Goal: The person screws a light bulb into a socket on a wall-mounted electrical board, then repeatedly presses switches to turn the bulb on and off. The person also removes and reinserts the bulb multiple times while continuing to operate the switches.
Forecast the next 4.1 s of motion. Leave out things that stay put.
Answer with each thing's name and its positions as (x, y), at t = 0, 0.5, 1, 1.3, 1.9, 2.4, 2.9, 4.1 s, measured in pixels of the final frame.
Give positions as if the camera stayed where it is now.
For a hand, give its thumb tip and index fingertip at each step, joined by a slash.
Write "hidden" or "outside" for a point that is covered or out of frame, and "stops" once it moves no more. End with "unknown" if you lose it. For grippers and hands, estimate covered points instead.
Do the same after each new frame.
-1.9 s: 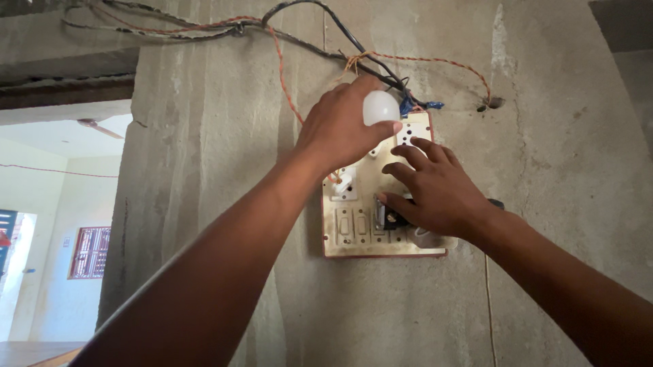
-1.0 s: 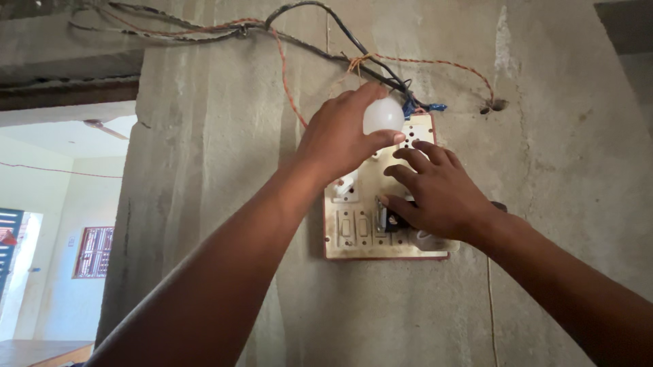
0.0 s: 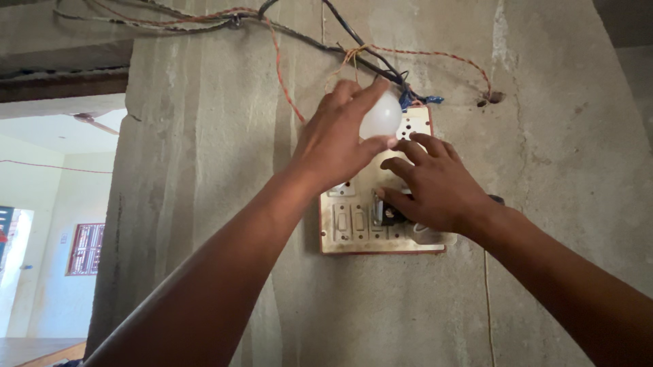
left hand: (391, 143)/(382, 81) (386, 136)/(367, 88) (372, 133)/(374, 82) (353, 139)/(360, 95) (340, 151)/(354, 109) (344, 169)/(351, 116) (354, 243)/(352, 197) (346, 277)/(354, 240)
right hand: (381, 194)/(387, 164) (396, 149)/(412, 101) (382, 134)/(383, 85) (384, 133)/(364, 89) (381, 140)/(361, 99) (386, 152)/(358, 95) (384, 169)/(359, 106) (386, 213)/(369, 161)

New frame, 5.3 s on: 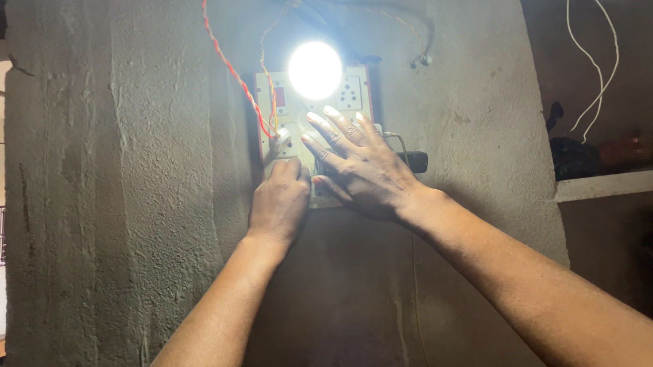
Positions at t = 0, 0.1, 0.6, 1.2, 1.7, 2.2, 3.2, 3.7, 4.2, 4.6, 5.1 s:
white light bulb: (315, 70) (315, 70) (315, 70) (315, 70) (315, 70) (315, 70) (307, 133) (302, 131) stops
black flashlight: (412, 162) (412, 162) (412, 162) (412, 162) (412, 162) (412, 162) (412, 162) (412, 162) (412, 162) (369, 169) (368, 166)
left hand: (300, 186)/(302, 180) (298, 186)/(300, 179) (290, 208)/(298, 173) (287, 217)/(299, 184) (294, 213)/(306, 178) (299, 200)/(305, 176) (319, 151)/(301, 118) (314, 159)/(300, 125) (330, 150)/(306, 125) (327, 152)/(303, 126) (313, 154)/(301, 128)
right hand: (318, 179)/(306, 132) (317, 180)/(308, 134) (315, 177)/(310, 131) (319, 176)/(315, 129) (322, 178)/(317, 133) (318, 168)/(304, 127) (314, 137)/(304, 102) (328, 126)/(317, 99) (352, 122)/(370, 101) (412, 155)/(423, 163) (398, 153)/(402, 151)

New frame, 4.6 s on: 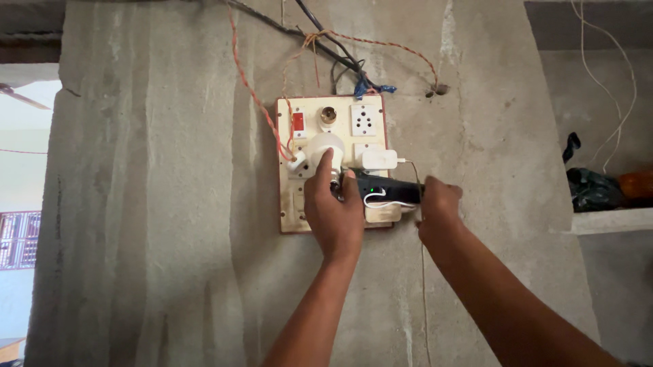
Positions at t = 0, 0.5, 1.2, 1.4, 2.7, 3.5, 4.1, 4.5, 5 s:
white light bulb: (326, 155) (327, 151) (327, 147) (327, 137) (363, 85) (340, 90) (343, 82) (335, 87) (329, 90)
left hand: (351, 174)/(330, 150) (338, 176)/(327, 151) (335, 186)/(333, 151) (337, 179)/(334, 145) (310, 232)/(299, 197) (303, 238)/(306, 199) stops
right hand: (432, 178)/(444, 186) (419, 176)/(423, 173) (439, 160)/(447, 161) (429, 131)/(446, 120) (355, 103)/(370, 57) (330, 116)/(335, 65) (328, 100)/(342, 61) (322, 105)/(333, 68) (321, 118)/(319, 77)

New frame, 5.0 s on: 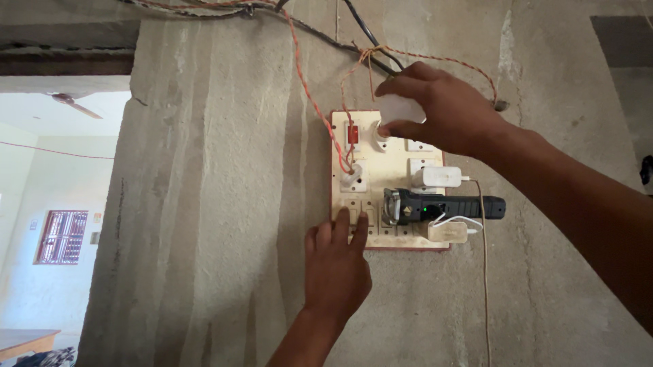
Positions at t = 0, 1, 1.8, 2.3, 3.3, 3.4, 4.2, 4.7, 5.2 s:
left hand: (356, 258)/(362, 217) (402, 126)/(412, 84) (407, 119)/(401, 87) (402, 122)/(423, 91) (417, 127)/(407, 92) (417, 129)/(413, 93) (414, 130)/(417, 92) (417, 129)/(408, 94) (420, 134)/(417, 95)
right hand: (384, 136)/(383, 95) (413, 145)/(417, 84) (415, 154)/(415, 105) (412, 152)/(412, 107) (413, 155)/(410, 114) (410, 153)/(409, 114) (409, 157)/(409, 113) (408, 156)/(409, 109) (411, 159)/(410, 114)

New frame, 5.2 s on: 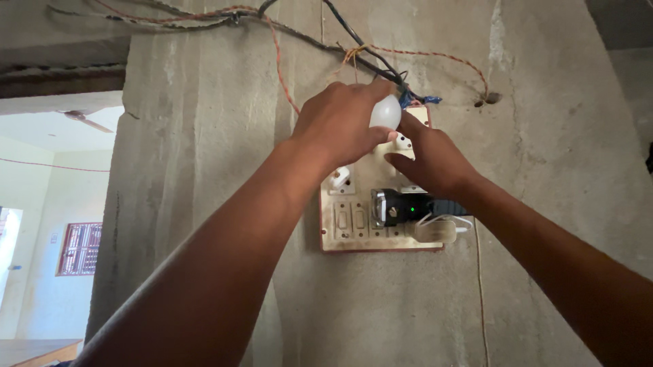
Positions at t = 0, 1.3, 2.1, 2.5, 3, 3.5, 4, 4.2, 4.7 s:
left hand: (393, 135)/(389, 96) (364, 156)/(373, 81) (335, 232)/(335, 177) (334, 303)/(327, 248) (334, 256)/(323, 220) (335, 259)/(325, 223) (331, 251)/(328, 211) (332, 254)/(330, 211) (342, 269)/(342, 219)
right hand: (391, 160)/(388, 114) (389, 154)/(405, 76) (364, 294)/(342, 240) (359, 324)/(350, 257) (367, 306)/(359, 245) (355, 316)/(354, 259) (347, 273)/(338, 223) (347, 271)/(343, 221) (356, 275)/(356, 228)

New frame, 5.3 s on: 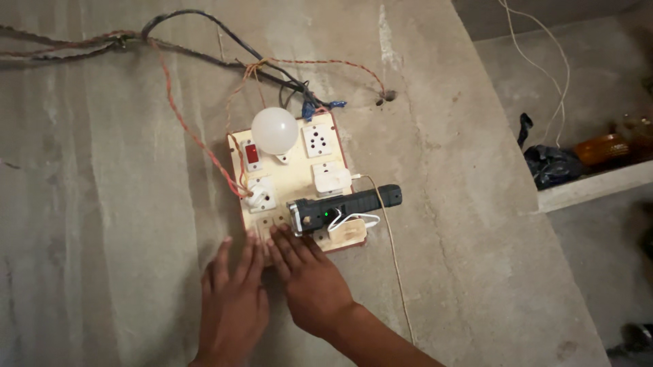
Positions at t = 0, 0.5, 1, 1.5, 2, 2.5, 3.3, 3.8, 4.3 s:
left hand: (260, 289)/(258, 237) (251, 298)/(254, 242) (261, 311)/(252, 245) (291, 304)/(279, 250) (292, 297)/(281, 250) (272, 310)/(277, 256) (275, 302)/(276, 255) (272, 308)/(277, 255) (272, 309)/(277, 258)
right hand: (291, 287)/(273, 239) (306, 311)/(292, 253) (301, 310)/(299, 258) (296, 293)/(282, 246) (292, 297)/(290, 250) (301, 289)/(311, 244) (308, 314)/(304, 261) (307, 310)/(294, 265) (318, 303)/(307, 256)

